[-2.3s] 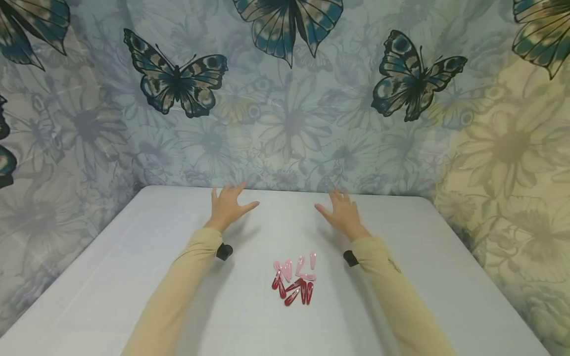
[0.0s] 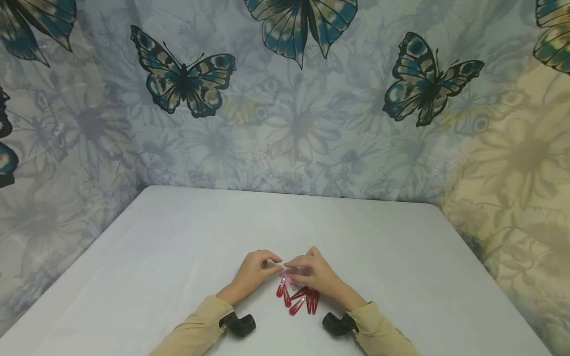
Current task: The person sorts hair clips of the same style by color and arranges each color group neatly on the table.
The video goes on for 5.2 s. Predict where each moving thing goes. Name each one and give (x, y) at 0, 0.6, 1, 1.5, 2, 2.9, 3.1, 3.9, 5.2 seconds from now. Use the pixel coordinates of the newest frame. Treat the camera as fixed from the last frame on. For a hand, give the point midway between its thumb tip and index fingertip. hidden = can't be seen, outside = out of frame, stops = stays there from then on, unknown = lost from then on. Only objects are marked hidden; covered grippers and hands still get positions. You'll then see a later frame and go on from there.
pink snap hair clip: (282, 271) (284, 273) (284, 273) (283, 273) (283, 273) (281, 267) (281, 266) (230, 240) (209, 227)
left hand: (290, 266) (289, 272) (290, 271) (290, 274) (290, 272) (286, 262) (286, 261) (240, 233) (217, 223)

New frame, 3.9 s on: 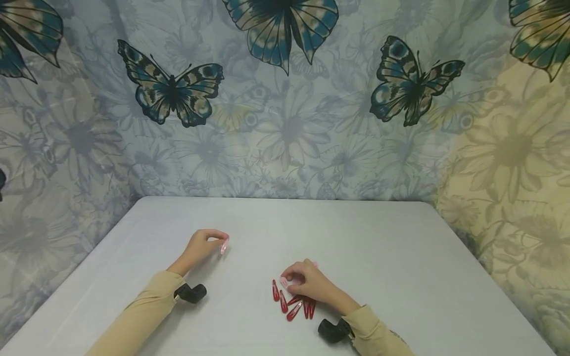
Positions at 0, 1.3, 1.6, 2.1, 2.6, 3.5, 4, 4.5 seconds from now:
pink snap hair clip: (224, 246) (202, 235) stops
left hand: (233, 239) (210, 231) (212, 230) (211, 234) stops
right hand: (292, 286) (293, 285) (293, 285) (293, 285) (294, 285) (294, 284) (298, 275) (295, 270)

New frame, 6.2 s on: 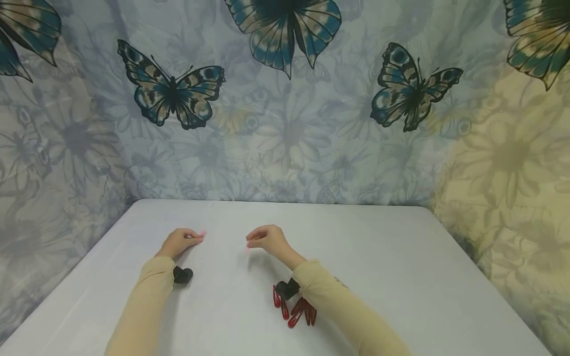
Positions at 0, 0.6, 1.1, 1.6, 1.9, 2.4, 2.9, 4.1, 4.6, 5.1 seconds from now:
pink snap hair clip: (248, 247) (230, 242) (217, 240) (210, 240) stops
right hand: (255, 242) (236, 235) (225, 234) (219, 236) (218, 236) (217, 238) (218, 234) (275, 229) (295, 262) (295, 281)

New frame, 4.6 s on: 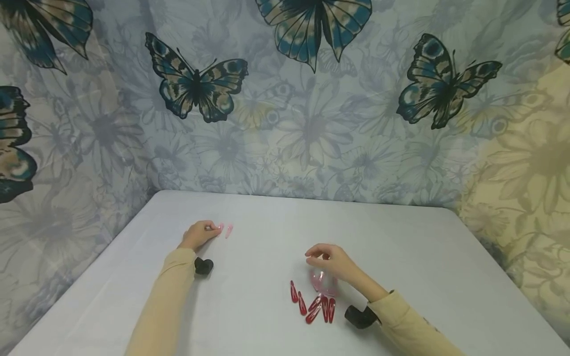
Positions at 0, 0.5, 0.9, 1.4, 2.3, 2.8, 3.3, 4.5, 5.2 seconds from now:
pink snap hair clip: (314, 281) (314, 281) (314, 281) (311, 277) (315, 271) (312, 269) (312, 265) (277, 241) (260, 238)
right hand: (314, 260) (314, 278) (315, 277) (317, 279) (324, 266) (318, 264) (319, 260) (285, 236) (267, 233)

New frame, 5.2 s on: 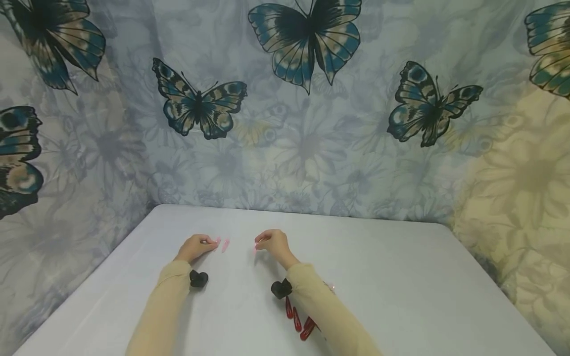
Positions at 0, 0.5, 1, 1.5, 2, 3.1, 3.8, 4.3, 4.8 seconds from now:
pink snap hair clip: (256, 250) (249, 248) (241, 245) (237, 244) stops
right hand: (263, 245) (257, 245) (249, 243) unknown

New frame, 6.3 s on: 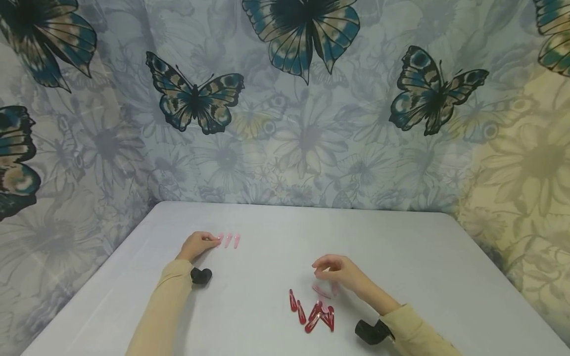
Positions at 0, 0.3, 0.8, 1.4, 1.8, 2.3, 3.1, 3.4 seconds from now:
right hand: (322, 273) (322, 280) (323, 285) (321, 285) (322, 283) (326, 282) (328, 279) (330, 277)

